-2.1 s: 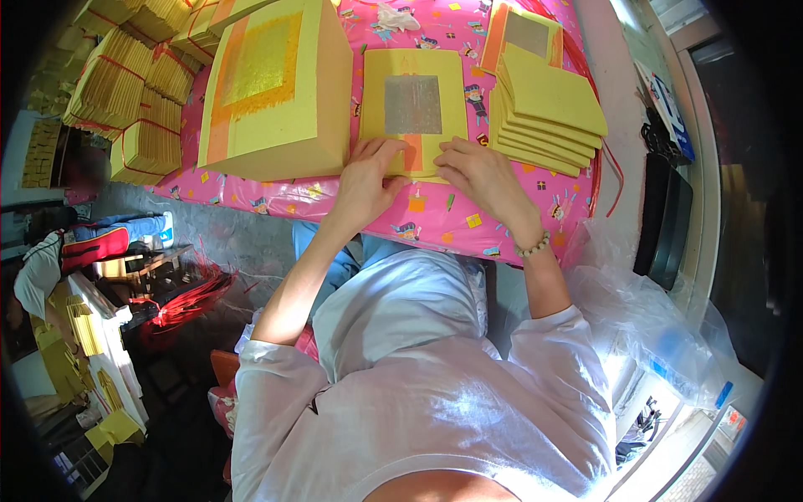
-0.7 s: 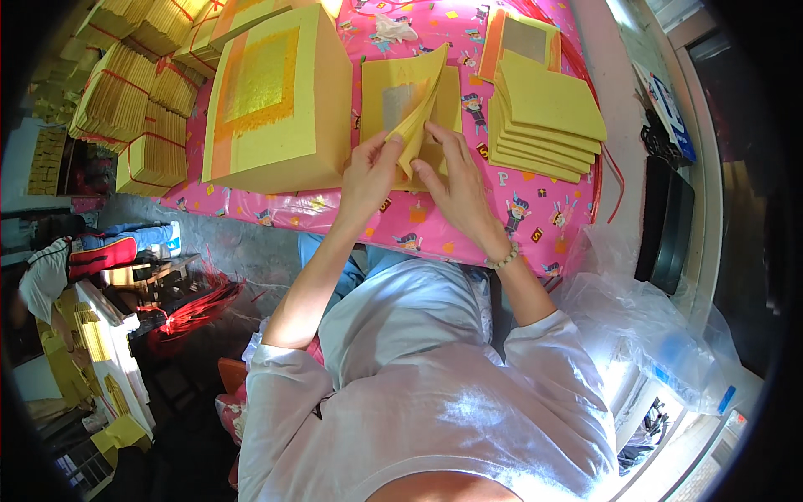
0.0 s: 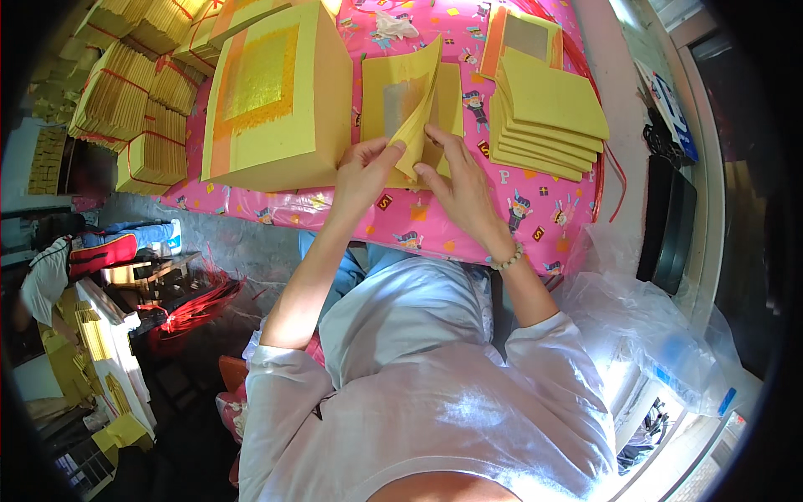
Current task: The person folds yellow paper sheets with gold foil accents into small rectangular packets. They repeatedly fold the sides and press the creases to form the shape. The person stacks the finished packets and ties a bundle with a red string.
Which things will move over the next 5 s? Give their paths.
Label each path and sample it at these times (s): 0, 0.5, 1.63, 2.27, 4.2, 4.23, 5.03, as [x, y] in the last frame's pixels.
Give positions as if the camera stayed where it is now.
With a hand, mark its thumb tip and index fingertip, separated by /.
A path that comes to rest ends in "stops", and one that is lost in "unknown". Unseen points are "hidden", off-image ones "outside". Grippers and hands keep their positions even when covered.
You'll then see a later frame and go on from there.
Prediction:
bunch of yellow paper sheets with silver foil: [414, 110] [417, 115] [431, 123] [418, 133] [454, 156] [458, 156] [431, 128]
left hand: [399, 142]/[406, 151] [404, 149]/[408, 157] [385, 176]/[382, 157] [383, 182]/[358, 164] [430, 173]/[419, 141] [429, 171]/[417, 141] [410, 144]/[392, 122]
right hand: [422, 168]/[433, 129] [444, 160]/[451, 131] [489, 65]/[463, 58] [498, 69]/[459, 65] [423, 142]/[397, 111] [429, 141]/[403, 113] [438, 150]/[440, 117]

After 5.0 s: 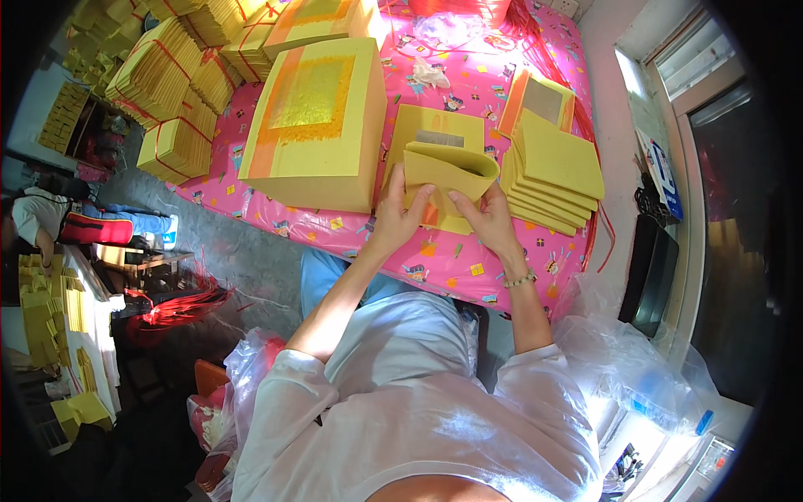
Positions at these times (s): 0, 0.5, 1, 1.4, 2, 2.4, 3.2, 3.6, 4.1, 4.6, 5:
bunch of yellow paper sheets with silver foil: [449, 174] [458, 175] [458, 180] [460, 184] [458, 181] [464, 179] [462, 193] [449, 211] [446, 215] [450, 199] [456, 184]
left hand: [430, 185]/[417, 163] [438, 157]/[446, 154] [438, 159]/[448, 159] [440, 160]/[450, 161] [438, 162]/[447, 160] [440, 176]/[441, 160] [435, 191]/[435, 171] [428, 199]/[432, 176] [426, 198]/[431, 177] [432, 178]/[437, 163] [439, 162]/[444, 150]
right hand: [454, 194]/[460, 166] [473, 163]/[467, 154] [474, 167]/[465, 161] [475, 168]/[465, 163] [472, 170]/[464, 164] [471, 182]/[473, 166] [479, 203]/[485, 176] [490, 187]/[482, 187] [479, 208]/[473, 220] [483, 207]/[470, 212] [483, 214]/[472, 218]

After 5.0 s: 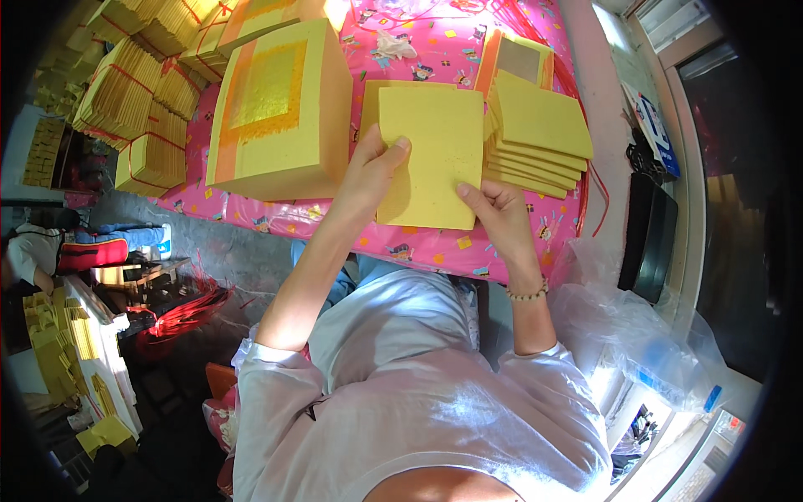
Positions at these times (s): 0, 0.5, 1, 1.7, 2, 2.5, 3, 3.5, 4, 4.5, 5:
bunch of yellow paper sheets with silver foil: [429, 157] [443, 126] [460, 172] [542, 106] [533, 133] [538, 124] [537, 115] stops
bunch of yellow paper sheets with silver foil: [374, 100] [374, 100] [374, 100] [374, 100] [374, 100] [374, 100] [374, 100] [374, 100] [405, 134] [416, 128] [407, 180]
left hand: [408, 136]/[414, 123] [413, 117]/[412, 97] [432, 158]/[423, 130] [509, 79]/[488, 58] [504, 112]/[487, 89] [498, 88]/[476, 75] [419, 205]/[413, 154] [409, 219]/[399, 164] [412, 202]/[404, 160] [374, 198]/[378, 176] [358, 226]/[343, 198]
right hand: [462, 185]/[451, 190] [471, 196]/[463, 201] [501, 169]/[497, 167] [587, 132]/[591, 136] [577, 150]/[578, 149] [587, 146]/[584, 142] [502, 190]/[506, 172] [457, 177]/[456, 170] [448, 159]/[442, 157] [471, 127]/[461, 118] [480, 121]/[449, 111]

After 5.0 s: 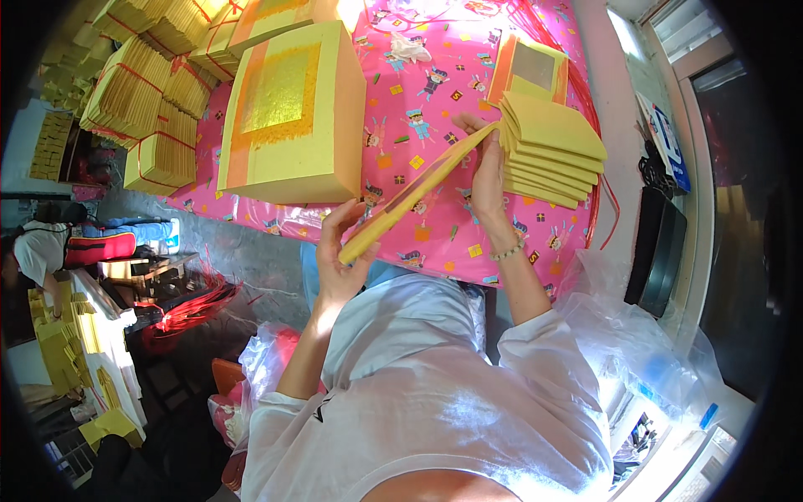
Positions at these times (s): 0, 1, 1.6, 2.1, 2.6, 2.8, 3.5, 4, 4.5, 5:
bunch of yellow paper sheets with silver foil: [420, 188] [458, 194] [438, 176] [435, 185] stops
left hand: [370, 233]/[356, 204] [442, 276]/[454, 233] [464, 213]/[456, 198] [446, 208]/[448, 204] [446, 202]/[450, 199] [448, 200]/[452, 198] [451, 201]/[455, 199] [452, 200]/[457, 198] [455, 201]/[460, 199] [458, 203]/[460, 204]
right hand: [495, 130]/[464, 117] [473, 209]/[466, 187] [436, 234]/[460, 177] [459, 213]/[464, 176] [479, 198]/[459, 179] [485, 199]/[458, 187] stops

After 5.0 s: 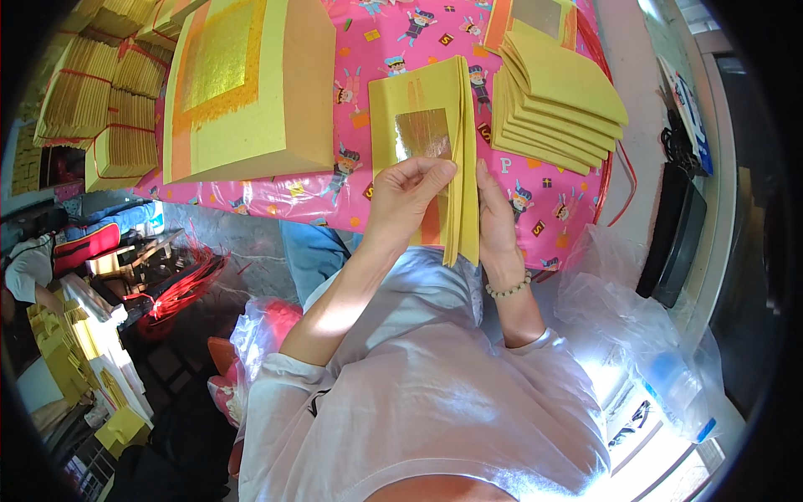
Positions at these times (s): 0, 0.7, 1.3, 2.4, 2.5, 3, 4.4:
bunch of yellow paper sheets with silver foil: [427, 148] [428, 145] [415, 134] [408, 187] [405, 181] [429, 167] [432, 156]
left hand: [450, 167]/[453, 167] [450, 196]/[444, 158] [414, 223]/[415, 176] [362, 201]/[372, 179] [363, 199]/[373, 179] [402, 201]/[408, 170] [408, 176]/[395, 142]
right hand: [484, 162]/[451, 148] [462, 160]/[458, 130] [453, 149]/[441, 108] [471, 169]/[454, 146] [472, 168]/[455, 141] [492, 200]/[493, 157] [454, 185]/[461, 141]

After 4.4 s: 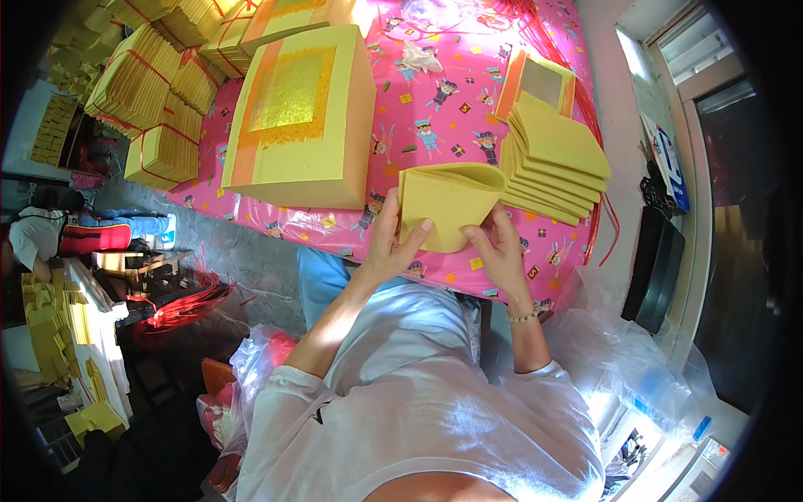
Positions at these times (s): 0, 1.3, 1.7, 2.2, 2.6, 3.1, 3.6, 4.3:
bunch of yellow paper sheets with silver foil: [448, 205] [451, 181] [454, 190] [456, 169] [450, 173] [451, 180] [452, 178] [455, 194]
left hand: [428, 219]/[419, 190] [445, 174]/[444, 154] [432, 195]/[422, 179] [438, 170]/[430, 145] [438, 167]/[441, 149] [443, 171]/[448, 159] [442, 173]/[445, 155] [438, 203]/[431, 171]
right hand: [464, 229]/[472, 194] [472, 180]/[467, 165] [465, 208]/[471, 181] [468, 182]/[472, 153] [467, 175]/[463, 153] [470, 174]/[459, 166] [472, 177]/[463, 163] [484, 183]/[474, 171]

